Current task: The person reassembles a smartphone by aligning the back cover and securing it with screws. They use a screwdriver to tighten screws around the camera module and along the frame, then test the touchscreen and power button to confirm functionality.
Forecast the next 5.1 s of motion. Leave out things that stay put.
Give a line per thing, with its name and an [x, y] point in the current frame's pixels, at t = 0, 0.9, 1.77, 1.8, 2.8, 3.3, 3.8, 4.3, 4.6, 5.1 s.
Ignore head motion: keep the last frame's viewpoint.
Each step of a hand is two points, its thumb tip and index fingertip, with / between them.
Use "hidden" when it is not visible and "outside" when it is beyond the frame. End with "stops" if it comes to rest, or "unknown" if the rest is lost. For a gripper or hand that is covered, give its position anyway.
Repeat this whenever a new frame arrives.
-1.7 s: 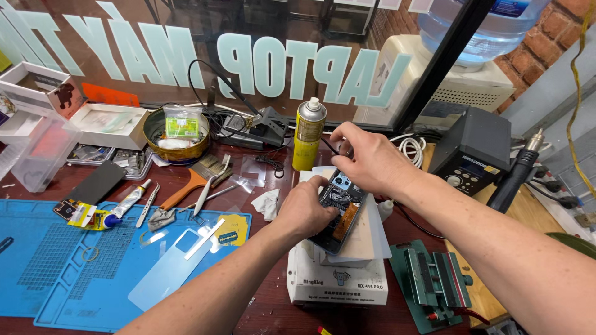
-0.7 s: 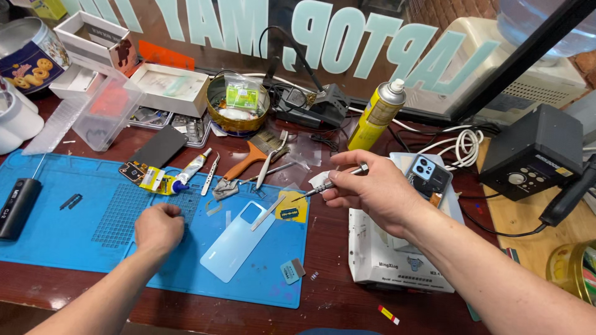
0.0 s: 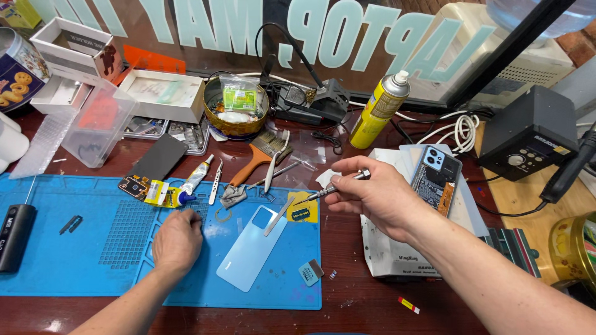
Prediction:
silver precision screwdriver: [332, 188] [370, 160] [475, 158] [477, 159] [501, 149] [531, 131] [542, 134] [545, 140] [537, 139] [529, 140]
tiny screw: hidden [277, 180] [391, 161] [392, 162] [438, 143] [458, 135] [466, 137] [468, 142] [465, 150] hidden
left hand: [199, 223]/[196, 222] [267, 181]/[265, 169] [385, 161]/[386, 151] [386, 162]/[387, 152] [447, 171]/[458, 148] [451, 140]/[451, 133] [462, 132]/[465, 128] [464, 137]/[468, 132] [463, 147]/[467, 142] [459, 138]/[466, 141]
right hand: [337, 179]/[332, 170] [377, 152]/[369, 135] [488, 150]/[478, 125] [491, 151]/[480, 126] [504, 145]/[494, 125] [549, 125]/[540, 105] [559, 127]/[552, 104] [558, 132]/[550, 109] [550, 135]/[537, 109] [546, 129]/[534, 112]

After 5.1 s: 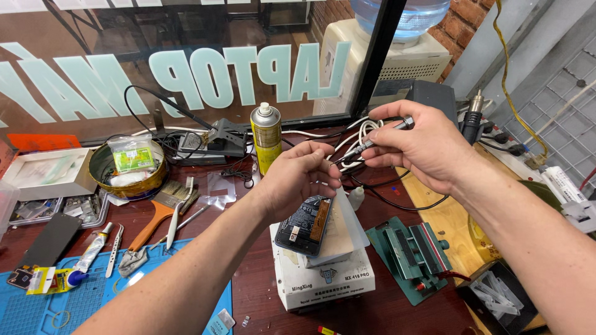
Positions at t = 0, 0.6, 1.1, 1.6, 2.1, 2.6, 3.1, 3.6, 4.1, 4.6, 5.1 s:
silver precision screwdriver: [371, 142] [366, 172] [363, 176] [345, 166] [339, 167] [338, 169] [339, 163] [340, 160] [246, 199] [217, 230] [225, 208]
left hand: [320, 152]/[329, 153] [324, 204]/[326, 197] [325, 204]/[327, 199] [324, 206]/[326, 201] [323, 209]/[325, 204] [319, 209]/[325, 202] [321, 207]/[325, 201] [318, 211]/[326, 200] [137, 294]/[138, 295] [114, 295]/[116, 293] [149, 250]/[147, 240]
right hand: [374, 131]/[370, 116] [366, 166]/[366, 152] [363, 171]/[363, 157] [341, 170]/[341, 156] [337, 175]/[331, 163] [332, 172]/[331, 160] [334, 167]/[337, 158] [333, 166]/[329, 154] [244, 187]/[246, 181] [215, 217]/[219, 213] [221, 199]/[224, 190]

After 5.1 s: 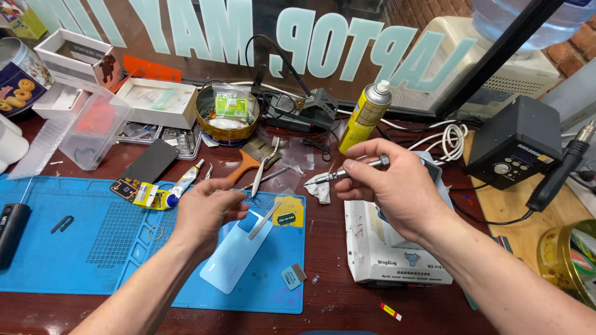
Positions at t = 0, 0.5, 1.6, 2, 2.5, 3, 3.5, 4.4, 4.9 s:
silver precision screwdriver: [345, 173] [412, 142] [489, 115] [474, 115] [471, 117] [465, 120] [437, 126] [429, 131] [433, 134]
tiny screw: hidden [337, 149] [413, 125] [410, 124] [411, 127] [413, 133] hidden hidden hidden
left hand: [239, 196]/[233, 186] [331, 150]/[335, 136] [408, 119]/[410, 115] [406, 118]/[408, 112] [408, 120]/[411, 115] [411, 126]/[413, 122] [399, 151]/[410, 136] [399, 159]/[408, 139] [396, 157]/[397, 143]
right hand: [348, 163]/[344, 156] [429, 131]/[420, 111] [497, 105]/[498, 89] [481, 106]/[479, 91] [478, 109]/[476, 96] [475, 112]/[468, 96] [439, 119]/[434, 110] [432, 127]/[426, 119] [434, 129]/[429, 122]

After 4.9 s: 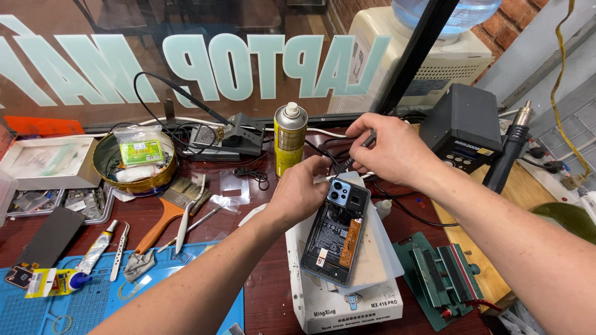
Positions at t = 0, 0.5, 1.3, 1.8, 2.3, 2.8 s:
silver precision screwdriver: [356, 154] [357, 154] [343, 153] stops
left hand: [326, 182]/[327, 165] [331, 174]/[330, 179] [331, 189]/[327, 175] [333, 195]/[319, 172] [334, 197]/[316, 170] [331, 198]/[314, 170]
right hand: [354, 150]/[350, 140] [355, 149]/[351, 139] [340, 152]/[337, 140] [341, 150]/[341, 134] [341, 150]/[343, 135] [337, 152]/[343, 135]

